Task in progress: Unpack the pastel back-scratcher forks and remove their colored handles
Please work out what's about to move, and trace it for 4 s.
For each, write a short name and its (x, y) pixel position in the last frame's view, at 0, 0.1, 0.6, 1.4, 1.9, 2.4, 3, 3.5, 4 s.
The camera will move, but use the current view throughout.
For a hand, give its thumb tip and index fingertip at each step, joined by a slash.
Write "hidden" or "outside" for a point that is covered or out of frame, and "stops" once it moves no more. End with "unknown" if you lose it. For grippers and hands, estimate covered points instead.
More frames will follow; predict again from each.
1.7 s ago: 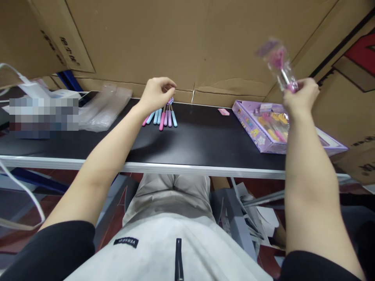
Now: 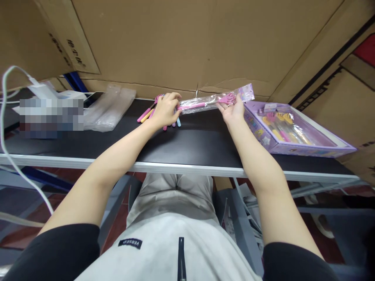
pink back-scratcher fork: (205, 103) (205, 103) (197, 98) (160, 99) (159, 103) (159, 109) (156, 110) stops
clear plastic sleeve: (213, 101) (213, 102) (220, 97) (233, 98) (226, 101) (223, 101) (218, 104) (204, 126) (196, 139)
small purple label card: (246, 93) (246, 94) (261, 93) (268, 97) (262, 94) (260, 93) (252, 94) (221, 96) (198, 102)
left hand: (179, 111)/(180, 111) (179, 111)/(181, 110) (175, 105)/(176, 103) (168, 105)/(164, 103) (161, 120)/(160, 117) (170, 117)/(162, 106) (170, 110)/(165, 104) (175, 103)/(177, 102) (193, 110)/(189, 105)
right hand: (237, 85)/(227, 91) (235, 84)/(228, 91) (249, 90)/(241, 90) (260, 87)/(249, 87) (253, 85)/(244, 91) (249, 82)/(240, 88) (241, 85)/(235, 94) (212, 93)/(219, 99) (190, 102)/(203, 105)

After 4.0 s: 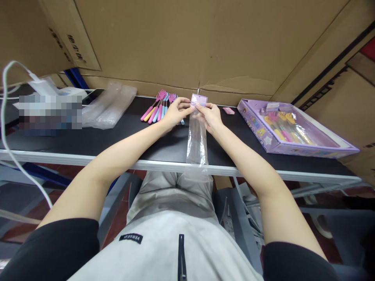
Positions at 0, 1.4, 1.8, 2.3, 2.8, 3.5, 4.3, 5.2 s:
clear plastic sleeve: (197, 137) (171, 138) (168, 137) (163, 125) (164, 127) (164, 127) (165, 127) (175, 116)
small purple label card: (199, 101) (193, 105) (194, 102) (238, 100) (230, 110) stops
left hand: (194, 109)/(191, 103) (185, 110)/(185, 103) (185, 108)/(180, 97) (163, 101)/(160, 95) (164, 102)/(163, 95) (166, 102)/(165, 96) (171, 105)/(170, 94) (185, 121)/(186, 99)
right hand: (191, 101)/(205, 104) (197, 104)/(201, 105) (201, 103)/(204, 103) (243, 104)/(241, 101) (236, 111)/(235, 108) (227, 113)/(234, 108) (202, 102)/(203, 88) (195, 104)/(193, 93)

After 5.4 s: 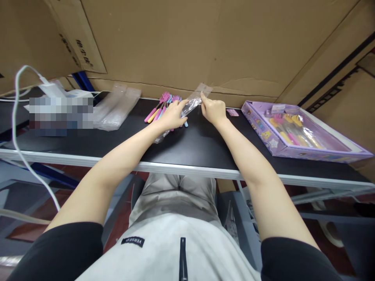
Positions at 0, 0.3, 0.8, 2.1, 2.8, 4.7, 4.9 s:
clear plastic sleeve: (183, 112) (177, 88) (119, 92) (119, 101) (118, 101) (118, 107) (118, 107)
pink back-scratcher fork: hidden hidden hidden hidden hidden (283, 129) (283, 115)
clear plastic sleeve: hidden hidden hidden hidden hidden (283, 127) (287, 113)
small purple label card: (278, 108) (278, 108) (278, 108) (278, 108) (278, 108) (275, 109) (289, 97)
left hand: (184, 121)/(190, 104) (181, 107)/(178, 90) (147, 96)/(134, 90) (135, 111)/(128, 105) (140, 110)/(129, 106) (175, 105)/(176, 107) (175, 104)/(176, 106)
right hand: (203, 105)/(201, 89) (204, 110)/(203, 94) (204, 114)/(202, 113) (204, 115)/(203, 115) (204, 114)/(203, 114) (278, 131)/(285, 125) unknown

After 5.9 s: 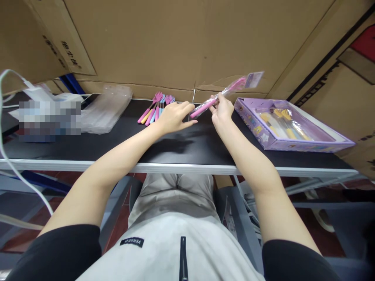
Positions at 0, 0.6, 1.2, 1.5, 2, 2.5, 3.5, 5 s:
pink back-scratcher fork: (218, 98) (212, 101) (197, 99) (196, 98) (161, 83) (160, 96) (161, 108) hidden
clear plastic sleeve: (224, 93) (221, 98) (211, 97) (210, 99) (230, 93) (226, 94) (222, 96) (198, 116)
small purple label card: (254, 80) (253, 90) (241, 88) (240, 91) (261, 99) (257, 93) (252, 88) (207, 81)
left hand: (195, 120)/(191, 114) (185, 112)/(188, 112) (176, 104)/(176, 107) (172, 102)/(172, 105) (158, 81)/(156, 85) (166, 95)/(161, 95) (172, 125)/(167, 113) (177, 100)/(180, 98)
right hand: (220, 82)/(220, 95) (211, 86)/(215, 99) (217, 87)/(220, 93) (224, 88)/(225, 88) (241, 89)/(242, 86) (233, 84)/(237, 81) (228, 86)/(232, 83) (200, 93)/(202, 91)

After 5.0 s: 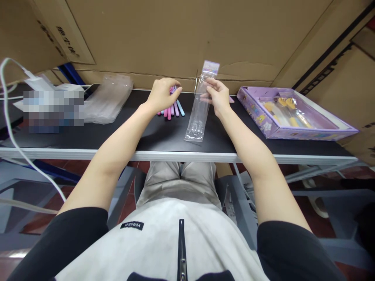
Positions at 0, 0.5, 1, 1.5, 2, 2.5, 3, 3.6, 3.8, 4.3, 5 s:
clear plastic sleeve: (201, 105) (197, 110) (190, 116) (192, 122) (192, 124) (182, 127) (175, 127) (173, 127) (173, 126) (180, 124) (182, 125)
small purple label card: (211, 68) (199, 71) (191, 80) (190, 81) (191, 83) (192, 87) (196, 90) (196, 90) (197, 88) (235, 95) (229, 99)
left hand: (180, 89)/(183, 87) (188, 87)/(190, 88) (188, 90)/(187, 92) (189, 89)/(185, 92) (187, 92)/(186, 93) (186, 93)/(186, 95) (188, 95)/(188, 98) (187, 96)/(188, 99) (186, 97)/(186, 99) (181, 96)/(182, 97) (181, 96)/(181, 98)
right hand: (204, 82)/(205, 79) (194, 83)/(201, 84) (185, 94)/(192, 91) (188, 91)/(192, 88) (192, 91)/(194, 81) (191, 91)/(191, 88) (199, 84)/(200, 83) (202, 87)/(204, 90) (205, 85)/(205, 88) (243, 96)/(243, 92) (224, 101)/(237, 96)

